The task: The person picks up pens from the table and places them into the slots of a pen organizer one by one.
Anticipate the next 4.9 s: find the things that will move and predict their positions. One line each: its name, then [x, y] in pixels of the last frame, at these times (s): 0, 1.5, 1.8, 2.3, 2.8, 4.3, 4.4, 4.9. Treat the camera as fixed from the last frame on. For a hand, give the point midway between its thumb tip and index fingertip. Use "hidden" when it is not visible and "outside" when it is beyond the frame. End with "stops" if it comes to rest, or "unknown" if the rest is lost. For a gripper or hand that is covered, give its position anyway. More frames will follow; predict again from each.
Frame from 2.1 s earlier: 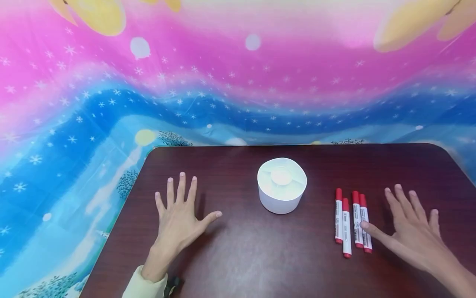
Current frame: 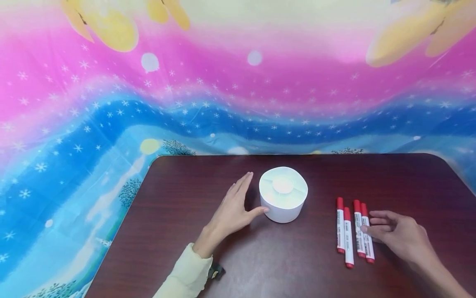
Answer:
white marker with red cap: [359, 227] [364, 215] [361, 211] [349, 201] [337, 194] [320, 171] [319, 171] [315, 171]
left hand: [262, 191] [272, 191] stops
right hand: [370, 221] [370, 205] [365, 202] [353, 192] [343, 183] [326, 162] [326, 162] [322, 165]

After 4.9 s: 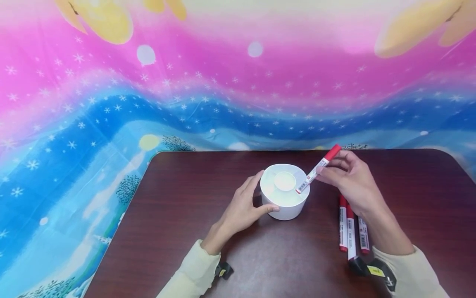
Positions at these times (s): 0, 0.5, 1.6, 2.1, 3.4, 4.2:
white marker with red cap: [318, 169] [315, 170] [266, 171] stops
right hand: [326, 162] [321, 164] [321, 161] [339, 169] [372, 199] [367, 209]

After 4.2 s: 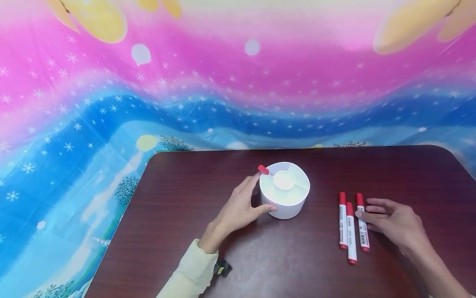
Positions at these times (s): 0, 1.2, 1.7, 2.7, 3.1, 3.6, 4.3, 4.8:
white marker with red cap: [362, 222] [356, 199] [340, 185] [320, 169] [313, 162] [313, 154] [312, 159] [306, 161]
right hand: [366, 206] [361, 185] [346, 172] [328, 156] [322, 147] [326, 142] [323, 149] [316, 150]

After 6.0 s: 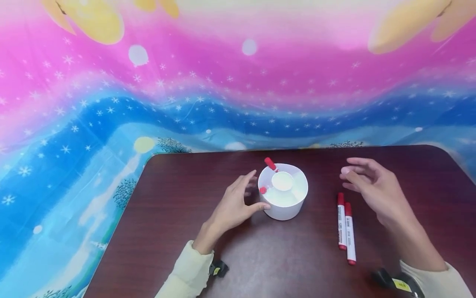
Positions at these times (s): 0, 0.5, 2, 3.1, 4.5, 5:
white marker with red cap: [350, 233] [350, 233] [356, 229] [325, 188] [315, 170] [312, 164]
right hand: [346, 166] [359, 191] [359, 213] [331, 175] [322, 158] [319, 153]

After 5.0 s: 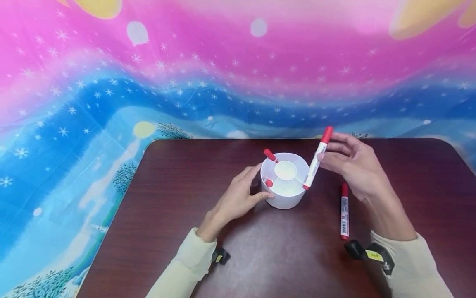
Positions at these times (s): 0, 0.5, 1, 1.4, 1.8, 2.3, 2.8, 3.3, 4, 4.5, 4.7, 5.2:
white marker with red cap: [318, 158] [317, 154] [317, 152] [317, 155] [314, 158] [310, 160] [277, 157] stops
right hand: [325, 146] [328, 143] [328, 142] [325, 145] [320, 149] [314, 151] [328, 156] [355, 171] [361, 187] [356, 196] [351, 197] [351, 199]

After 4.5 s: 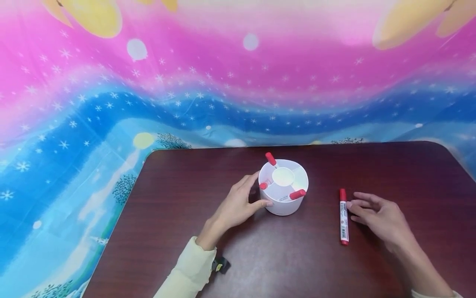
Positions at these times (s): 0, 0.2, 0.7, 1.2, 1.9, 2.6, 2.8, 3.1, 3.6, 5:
white marker with red cap: [344, 216] [344, 217] [345, 216] [344, 204] [339, 195] [336, 176] [334, 171] [331, 165] [329, 159] [311, 161]
right hand: [353, 199] [348, 200] [349, 202] [348, 192] [344, 183] [342, 165] [341, 160] [341, 155] [341, 148] [317, 153]

